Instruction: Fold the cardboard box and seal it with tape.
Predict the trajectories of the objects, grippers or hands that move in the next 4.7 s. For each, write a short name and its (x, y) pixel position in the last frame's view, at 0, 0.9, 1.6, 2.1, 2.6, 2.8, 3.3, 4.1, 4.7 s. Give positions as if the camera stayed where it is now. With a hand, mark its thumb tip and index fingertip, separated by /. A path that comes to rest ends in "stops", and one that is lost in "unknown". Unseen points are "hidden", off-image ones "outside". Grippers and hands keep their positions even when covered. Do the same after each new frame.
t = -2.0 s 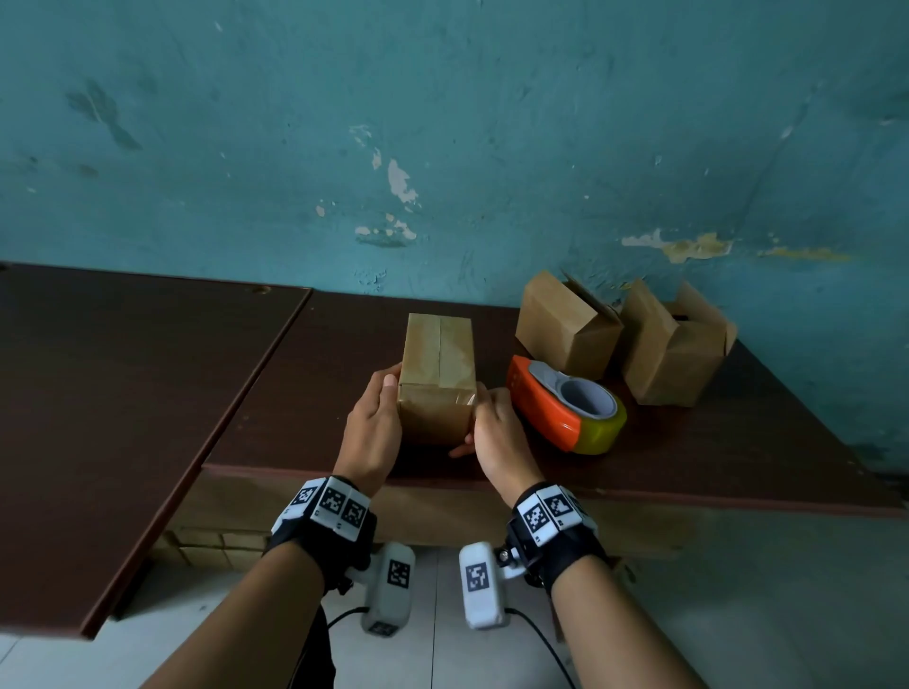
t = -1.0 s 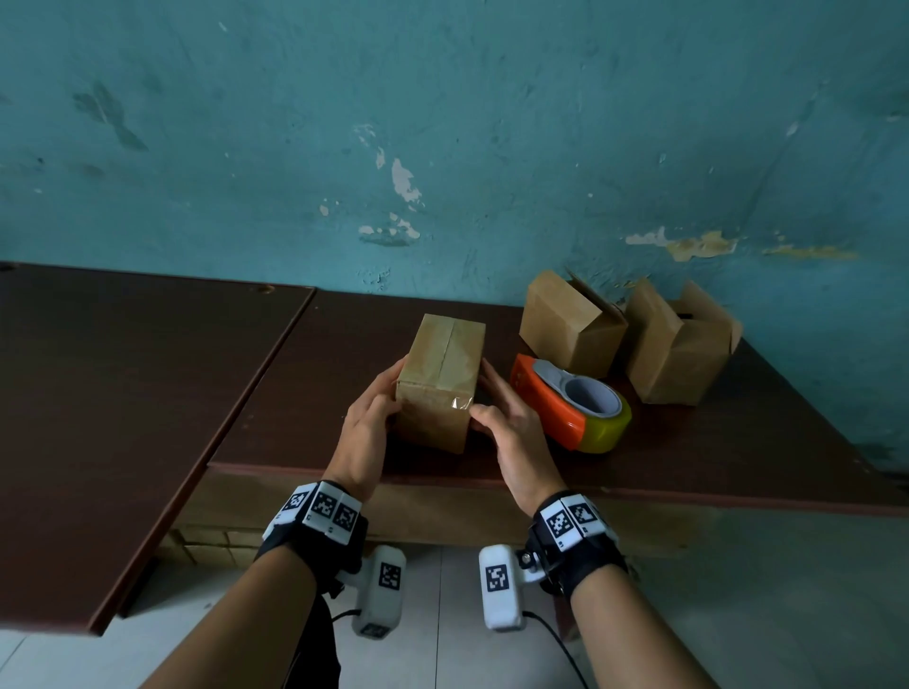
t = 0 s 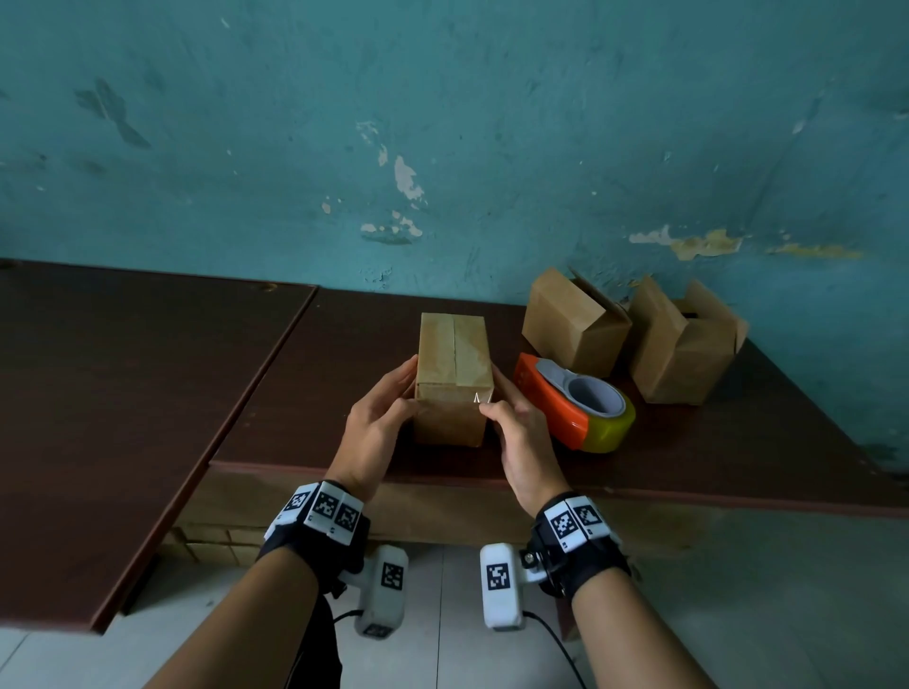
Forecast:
left hand: (413, 400)/(420, 357) (431, 391)/(423, 360) (434, 398)/(421, 361) (433, 396)/(422, 360) (442, 378)/(430, 371) (440, 387)/(427, 371) (455, 390)/(430, 383) (417, 379)/(416, 384) (402, 358)/(383, 324)
right hand: (481, 400)/(480, 360) (474, 397)/(477, 361) (471, 402)/(479, 362) (479, 393)/(479, 365) (471, 384)/(477, 371) (470, 393)/(476, 373) (466, 388)/(477, 372) (507, 387)/(502, 366) (502, 390)/(504, 387)

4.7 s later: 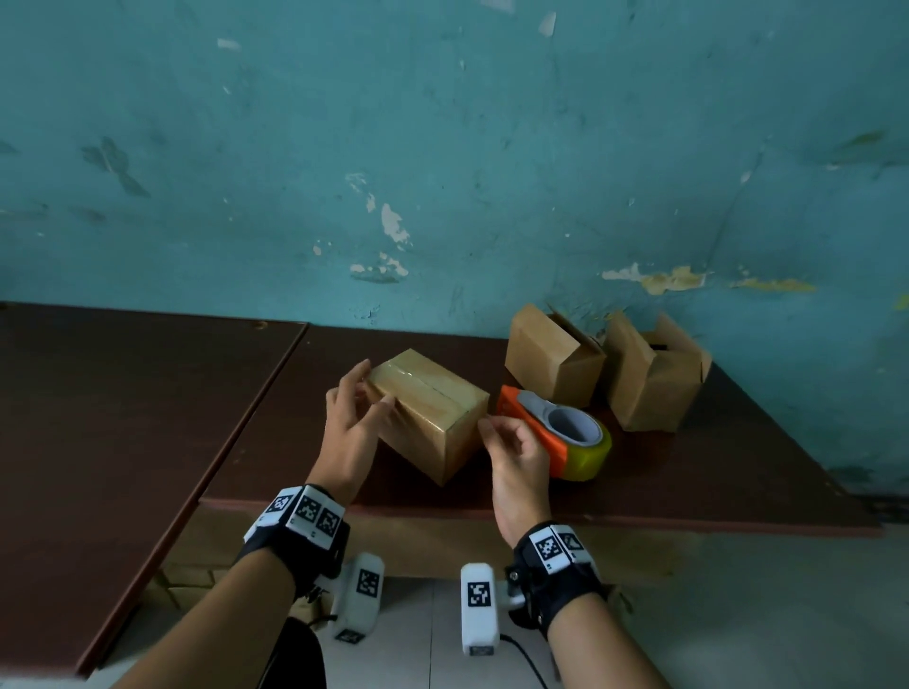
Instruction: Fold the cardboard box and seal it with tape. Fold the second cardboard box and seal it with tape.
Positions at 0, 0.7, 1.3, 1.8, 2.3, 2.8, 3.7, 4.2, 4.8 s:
small brown cardboard box: (428, 415) (402, 414) (348, 395) (331, 364) (333, 334) (339, 317) stops
left hand: (389, 393)/(371, 360) (362, 402)/(356, 366) (290, 392)/(301, 385) (274, 361)/(288, 352) (279, 330)/(294, 321) (287, 315)/(304, 305) (315, 312)/(312, 265) (432, 298)/(424, 260) (533, 310)/(517, 294)
right hand: (484, 421)/(486, 418) (443, 415)/(454, 376) (390, 393)/(394, 349) (368, 359)/(373, 325) (368, 332)/(373, 304) (369, 316)/(376, 286) (383, 316)/(405, 274) (457, 288)/(469, 264) (573, 307)/(591, 298)

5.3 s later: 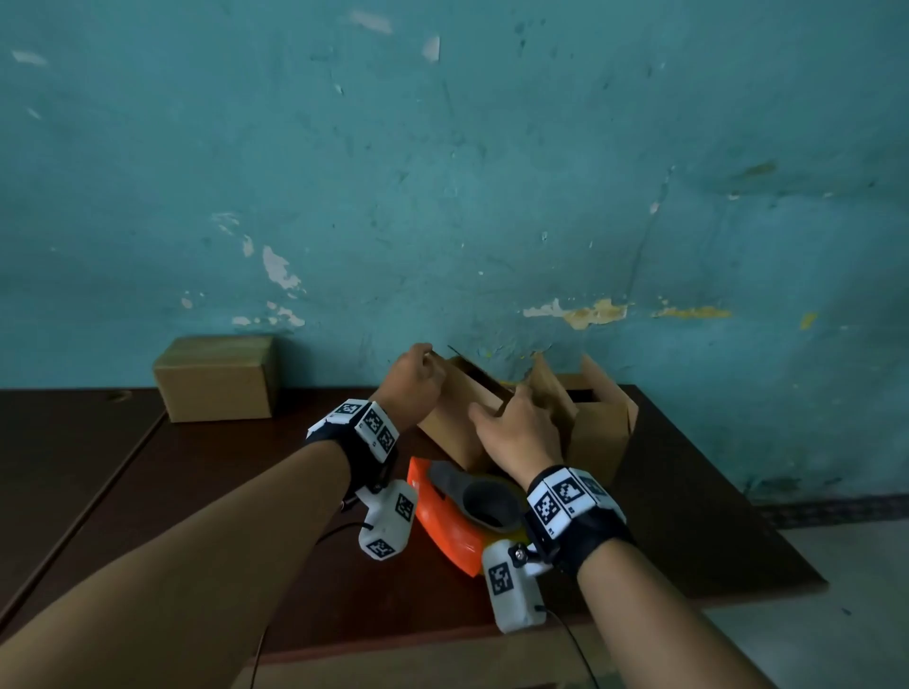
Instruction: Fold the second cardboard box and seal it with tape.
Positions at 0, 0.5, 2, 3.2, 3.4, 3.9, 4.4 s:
small brown cardboard box: (463, 412) (400, 366) (324, 516) (337, 516) (335, 520) (321, 523) (321, 522)
orange tape dispenser with tape roll: (466, 514) (466, 514) (466, 514) (379, 411) (334, 439) (312, 449) (312, 449)
left hand: (436, 365)/(429, 345) (358, 337)/(345, 298) (280, 476)/(279, 482) (288, 471)/(275, 479) (282, 471)/(272, 481) (224, 430)/(268, 469) (245, 406)/(283, 416)
right hand: (476, 403)/(518, 389) (406, 381)/(453, 343) (324, 540)/(368, 446) (349, 341)/(403, 385) (287, 373)/(347, 404) (262, 383)/(341, 405) (261, 387)/(341, 406)

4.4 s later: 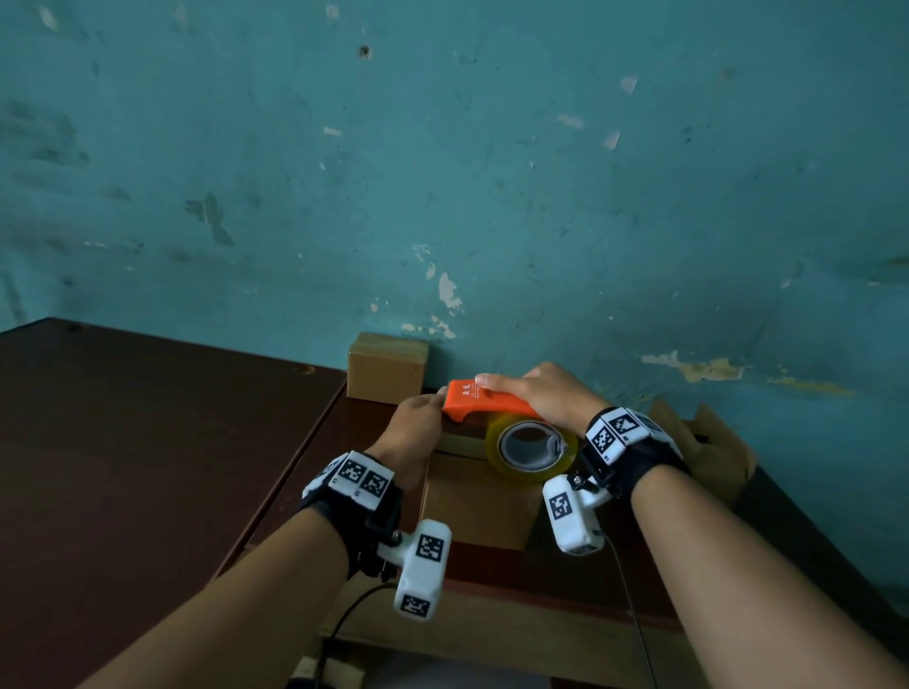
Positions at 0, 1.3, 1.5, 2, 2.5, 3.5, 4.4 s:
orange tape dispenser with tape roll: (513, 426) (515, 430) (514, 430) (516, 431) (518, 431) (521, 434) (544, 440)
left hand: (450, 389)/(465, 403) (408, 441)/(406, 476) (416, 446)/(410, 482) (420, 447)/(419, 479) (413, 446)/(414, 469) (428, 431)/(435, 445) (430, 429)/(427, 432)
right hand: (474, 376)/(525, 402) (479, 379)/(522, 404) (477, 379)/(517, 404) (475, 380)/(520, 403) (476, 380)/(523, 401) (468, 385)/(524, 396) (488, 399)/(537, 406)

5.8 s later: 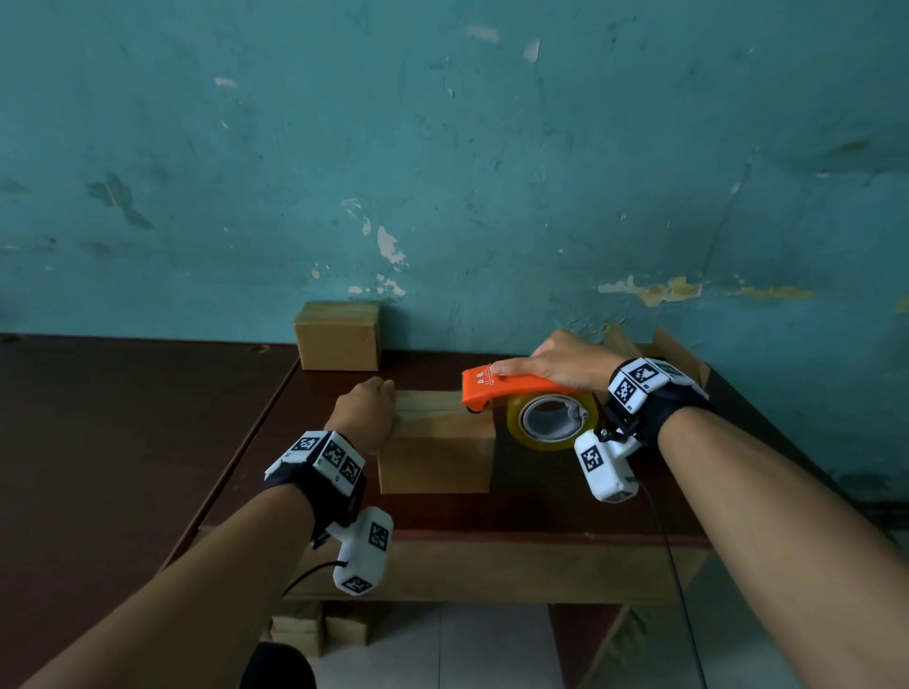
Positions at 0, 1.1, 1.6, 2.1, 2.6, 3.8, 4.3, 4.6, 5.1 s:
orange tape dispenser with tape roll: (531, 403) (591, 414) (590, 423) (577, 437) (560, 439) (559, 454) (578, 446) (560, 423) (540, 431)
right hand: (491, 369)/(540, 381) (555, 371)/(595, 403) (555, 385)/(598, 402) (543, 402)/(579, 422) (521, 406)/(561, 418) (514, 424)/(566, 429) (555, 413)/(582, 436) (547, 407)/(572, 422) (531, 427)/(550, 411)

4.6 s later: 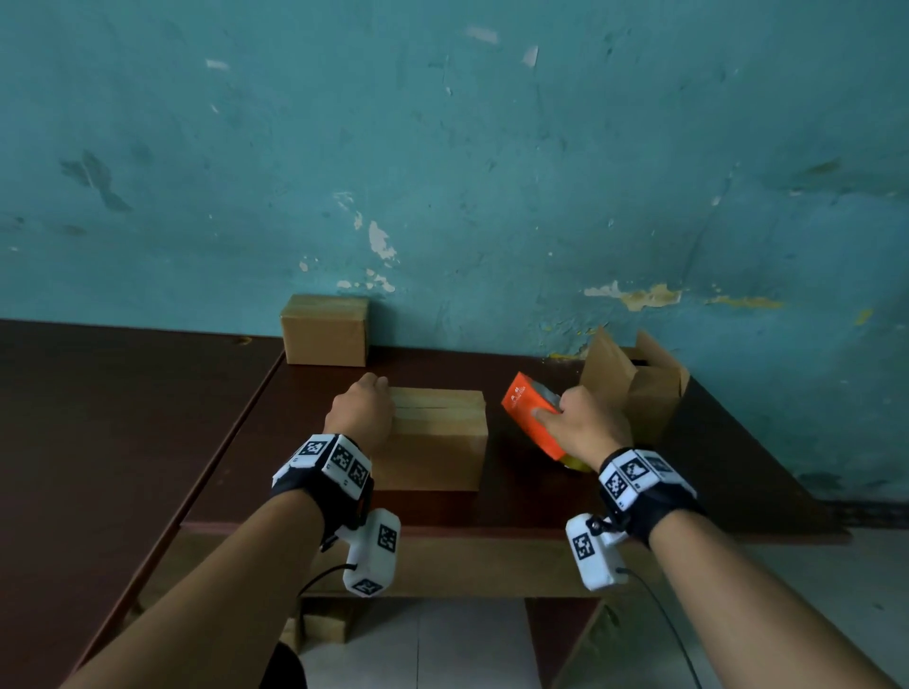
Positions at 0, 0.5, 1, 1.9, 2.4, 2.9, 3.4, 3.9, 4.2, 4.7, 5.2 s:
small brown cardboard box: (428, 439) (428, 438) (426, 438) (429, 422) (430, 421) (431, 423) (431, 423) (430, 422) (431, 423) (429, 421) (425, 410)
orange tape dispenser with tape roll: (548, 422) (528, 429) (549, 438) stops
left hand: (378, 378)/(380, 397) (379, 375)/(383, 398) (377, 375)/(382, 398) (425, 379)/(390, 384) (400, 378)/(390, 389) (421, 389)/(389, 388) (409, 387)/(389, 385) (376, 383)/(374, 384) (381, 387)/(378, 391) (383, 399)/(384, 390) (401, 395)/(385, 407)
right hand: (535, 406)/(559, 421) (519, 426)/(538, 410) (472, 396)/(487, 385) (434, 377)/(478, 394) (465, 374)/(468, 402) (460, 385)/(473, 399) (455, 390)/(463, 414) (485, 385)/(472, 426) (485, 383)/(477, 430) (486, 389)/(483, 433) (430, 420)/(464, 381)

